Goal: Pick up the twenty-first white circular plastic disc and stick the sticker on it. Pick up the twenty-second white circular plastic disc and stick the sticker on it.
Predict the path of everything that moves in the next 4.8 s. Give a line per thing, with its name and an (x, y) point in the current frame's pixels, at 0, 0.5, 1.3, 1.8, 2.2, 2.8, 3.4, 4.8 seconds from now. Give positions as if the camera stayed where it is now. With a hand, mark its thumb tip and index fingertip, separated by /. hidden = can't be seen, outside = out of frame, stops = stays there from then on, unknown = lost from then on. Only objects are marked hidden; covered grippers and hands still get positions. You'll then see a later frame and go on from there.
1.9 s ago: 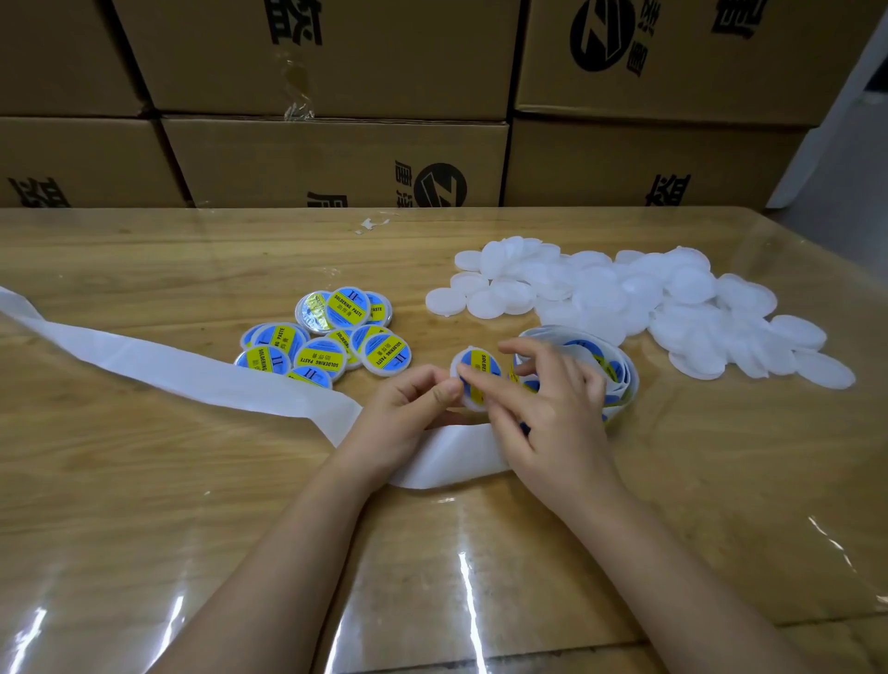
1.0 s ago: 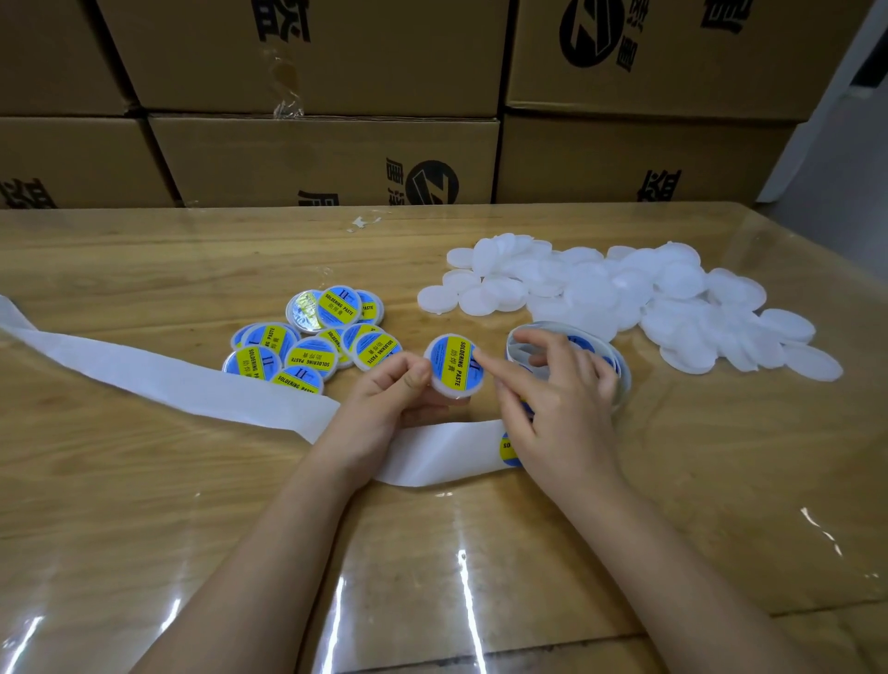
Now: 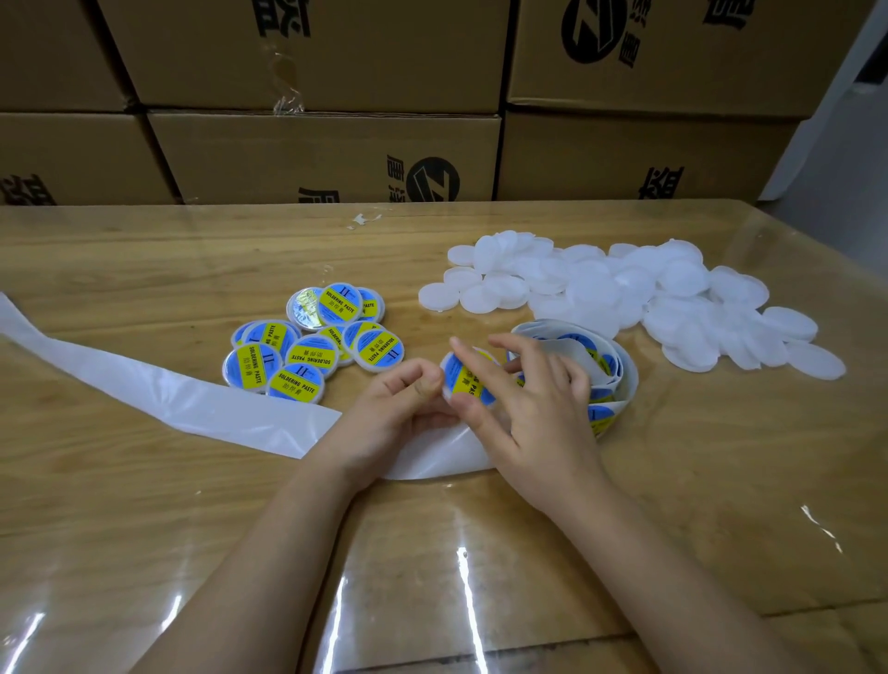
white plastic disc with blue and yellow sticker: (470, 378) (437, 346) (435, 344) (441, 347) (466, 376) (446, 357) (348, 351) (352, 374)
sticker roll with trailing white backing strip: (577, 368) (577, 368) (577, 368) (577, 368) (577, 368) (577, 368) (560, 371) (553, 371)
left hand: (450, 368)/(446, 393) (409, 350)/(419, 365) (406, 349)/(417, 367) (417, 354)/(430, 370) (443, 362)/(452, 385) (419, 351)/(446, 359) (343, 350)/(326, 332) (475, 404)/(485, 384)
right hand: (460, 385)/(450, 341) (471, 378)/(464, 345) (454, 391)/(453, 362) (443, 403)/(437, 367) (454, 386)/(457, 337) (464, 388)/(458, 348) (627, 318)/(607, 299) (596, 321)/(617, 322)

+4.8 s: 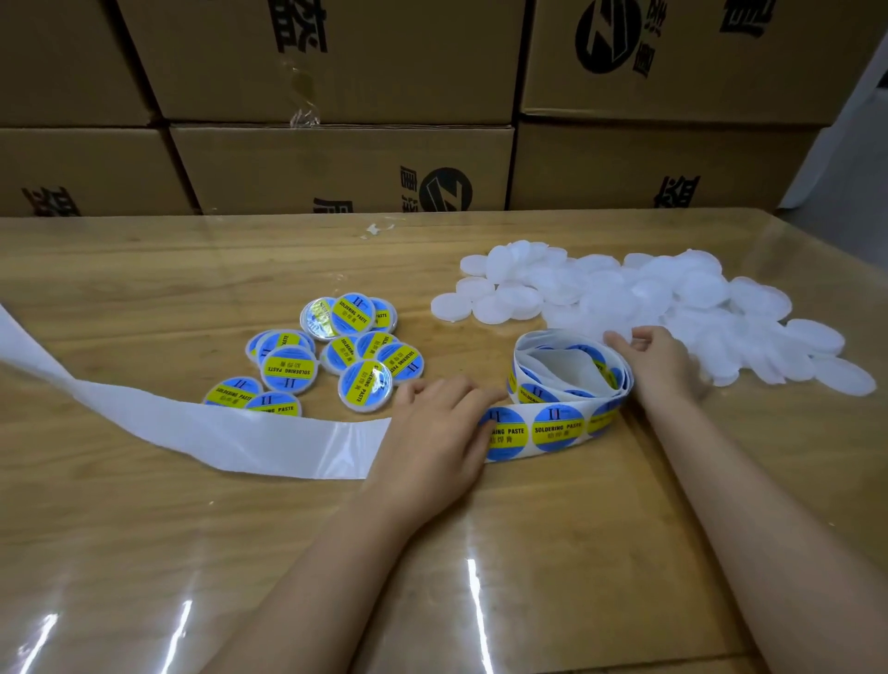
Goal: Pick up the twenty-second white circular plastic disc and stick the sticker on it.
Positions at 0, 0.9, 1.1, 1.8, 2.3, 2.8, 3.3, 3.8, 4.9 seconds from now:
white plastic disc: hidden (480, 388) (465, 378) (464, 366) (491, 392) (483, 384) (464, 363) (488, 378) (491, 383)
round blue and yellow sticker: (502, 434) (499, 439) (499, 439) (476, 449) (469, 461) (481, 463) (493, 384) stops
sticker roll with trailing white backing strip: (569, 385) (575, 374) (575, 374) (562, 375) (558, 374) stops
left hand: (488, 417)/(499, 396) (474, 379)/(481, 363) (455, 373)/(457, 370) (460, 376)/(443, 400) (487, 397)/(471, 420) (467, 392)/(463, 411) (452, 381)/(458, 390) (474, 396)/(486, 392) (479, 399)/(492, 395)
right hand: (611, 332)/(633, 334) (495, 365)/(488, 363) (514, 368)/(497, 360) (489, 426)/(474, 408) (472, 452)/(447, 436) (467, 437)/(462, 437) (522, 376)/(521, 373) (517, 375)/(519, 368) (514, 376)/(511, 372)

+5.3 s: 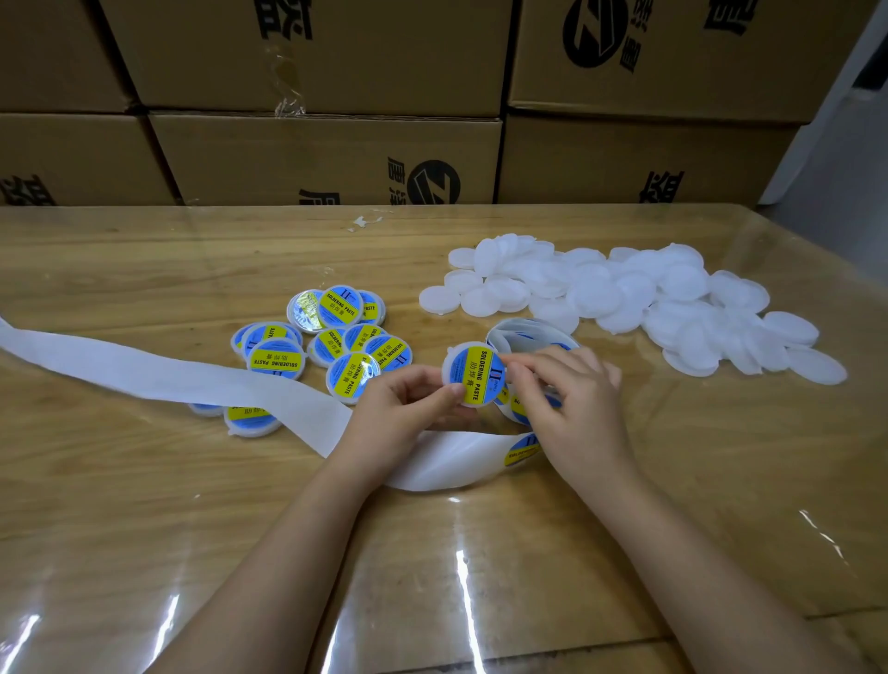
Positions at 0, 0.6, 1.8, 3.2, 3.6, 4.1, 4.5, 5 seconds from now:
white plastic disc: (473, 374) (481, 368) (497, 389) (499, 402) (494, 395) (474, 391) stops
round blue and yellow sticker: (477, 375) (483, 368) (498, 389) (499, 402) (494, 395) (474, 391) stops
left hand: (462, 389)/(471, 388) (464, 383)/(474, 385) (471, 395)/(484, 401) (461, 392)/(477, 409) (461, 384)/(477, 399) (462, 393)/(460, 386) (458, 374)/(456, 392) (457, 375)/(467, 386)
right hand: (513, 361)/(494, 365) (477, 387)/(486, 333) (512, 355)/(518, 374) (484, 364)/(496, 390) (453, 399)/(478, 362) (482, 374)/(462, 345) (468, 396)/(460, 340) (479, 379)/(465, 348)

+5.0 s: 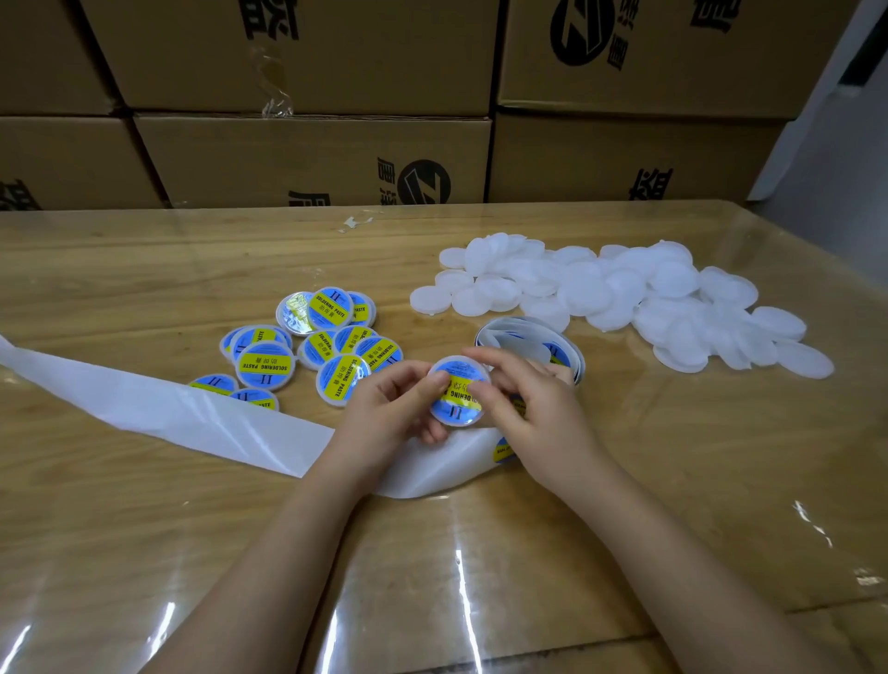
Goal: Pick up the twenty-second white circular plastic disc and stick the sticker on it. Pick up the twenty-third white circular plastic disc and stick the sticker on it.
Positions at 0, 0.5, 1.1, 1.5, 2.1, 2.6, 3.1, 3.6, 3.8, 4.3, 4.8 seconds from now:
white plastic disc: (458, 391) (458, 381) (460, 378) (444, 372) (343, 369) (335, 349) (338, 368) stops
white plastic disc: hidden hidden hidden hidden hidden hidden hidden (637, 344) (620, 353) (593, 361) (597, 350)
round blue and yellow sticker: (458, 391) (458, 381) (460, 378) (444, 372) (343, 369) (335, 349) (338, 368) stops
round blue and yellow sticker: hidden hidden hidden (513, 447) (513, 447) (513, 447) (512, 443) (475, 422) (474, 421) (484, 424) (482, 423)
left hand: (447, 376)/(457, 386) (448, 379)/(455, 356) (450, 386)/(452, 346) (428, 371)/(434, 336) (337, 379)/(315, 341) (364, 372)/(361, 372) (500, 433)/(485, 447) (450, 399)/(462, 387) (452, 399)/(460, 396) (452, 405)/(465, 390) (448, 402)/(461, 387)
right hand: (469, 379)/(454, 349) (479, 371)/(461, 340) (466, 385)/(469, 348) (506, 357)/(496, 342) (560, 346)/(544, 340) (541, 343)/(531, 339) (641, 346)/(648, 335) (621, 357)/(616, 355) (611, 362)/(614, 351) (575, 354)/(567, 345) (591, 361)/(591, 365)

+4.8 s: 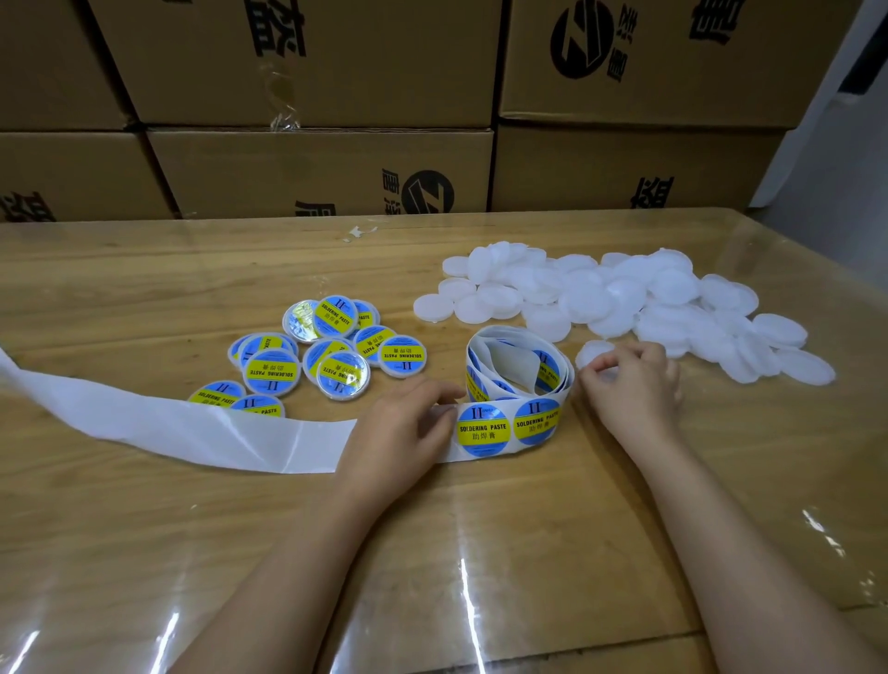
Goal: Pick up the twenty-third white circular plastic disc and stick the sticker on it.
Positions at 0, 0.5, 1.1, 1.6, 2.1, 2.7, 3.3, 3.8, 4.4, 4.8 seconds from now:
white plastic disc: hidden hidden (461, 382) (432, 358) (441, 360) (430, 358) (461, 381) (462, 383) (444, 368) (452, 376)
round blue and yellow sticker: (483, 429) (483, 431) (482, 432) (466, 435) (451, 436) (453, 436) (449, 455) (449, 462) (470, 377) (480, 368)
sticker roll with trailing white backing strip: (519, 378) (514, 379) (515, 372) (517, 371) (517, 369) (544, 358) (538, 359) (539, 359) (533, 366) (533, 366)
left hand: (449, 408)/(462, 394) (453, 406)/(464, 390) (454, 391)/(466, 396) (431, 377)/(439, 381) (438, 382)/(429, 398) (428, 376)/(424, 395) (457, 402)/(454, 408) (454, 403)/(445, 419) (435, 386)/(444, 398) (438, 389)/(448, 375)
right hand: (591, 368)/(591, 371) (556, 337)/(569, 344) (499, 378)/(482, 356) (477, 403)/(465, 376) (482, 402)/(481, 389) (470, 410)/(466, 403) (461, 427)/(448, 422) (450, 432)/(447, 438) (500, 373)/(497, 372) (504, 366)/(507, 361)

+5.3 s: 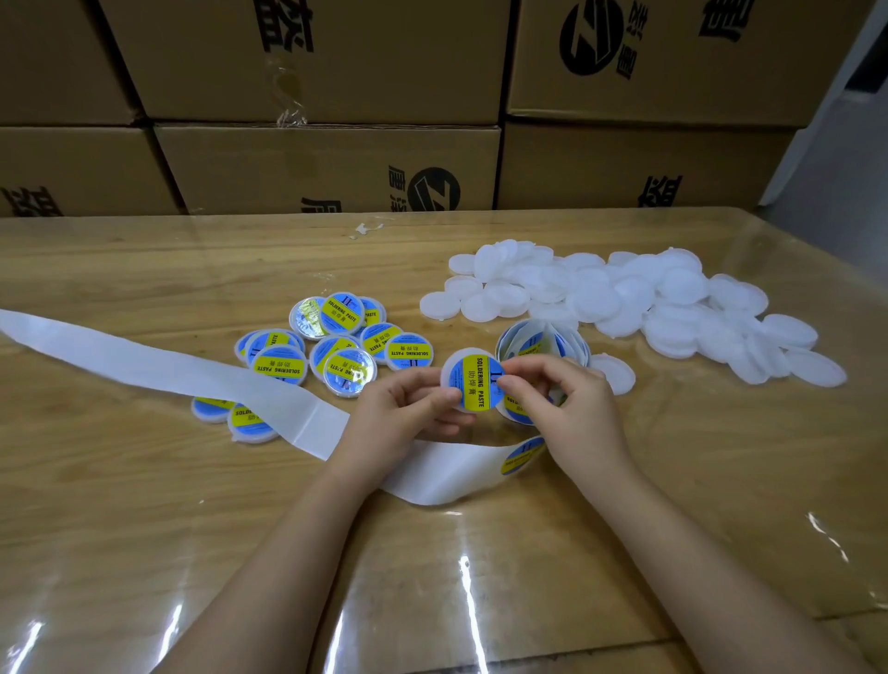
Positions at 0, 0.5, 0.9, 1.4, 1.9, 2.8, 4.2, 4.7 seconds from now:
white plastic disc: (472, 379) (473, 381) (469, 381) (472, 384) (477, 388) (497, 408) (472, 399) (478, 412)
round blue and yellow sticker: (477, 382) (478, 383) (471, 381) (475, 386) (478, 390) (497, 410) (472, 399) (478, 412)
left hand: (459, 392)/(467, 376) (460, 394)/(469, 380) (456, 390)/(465, 382) (459, 394)/(469, 380) (460, 393)/(473, 377) (473, 409)/(485, 382) (467, 392)/(467, 373) (471, 393)/(482, 383)
right hand: (496, 376)/(496, 372) (496, 380)/(495, 373) (506, 372)/(489, 369) (489, 384)/(489, 343) (492, 377)/(482, 360) (481, 389)/(521, 406) (468, 397)/(461, 345) (470, 388)/(470, 376)

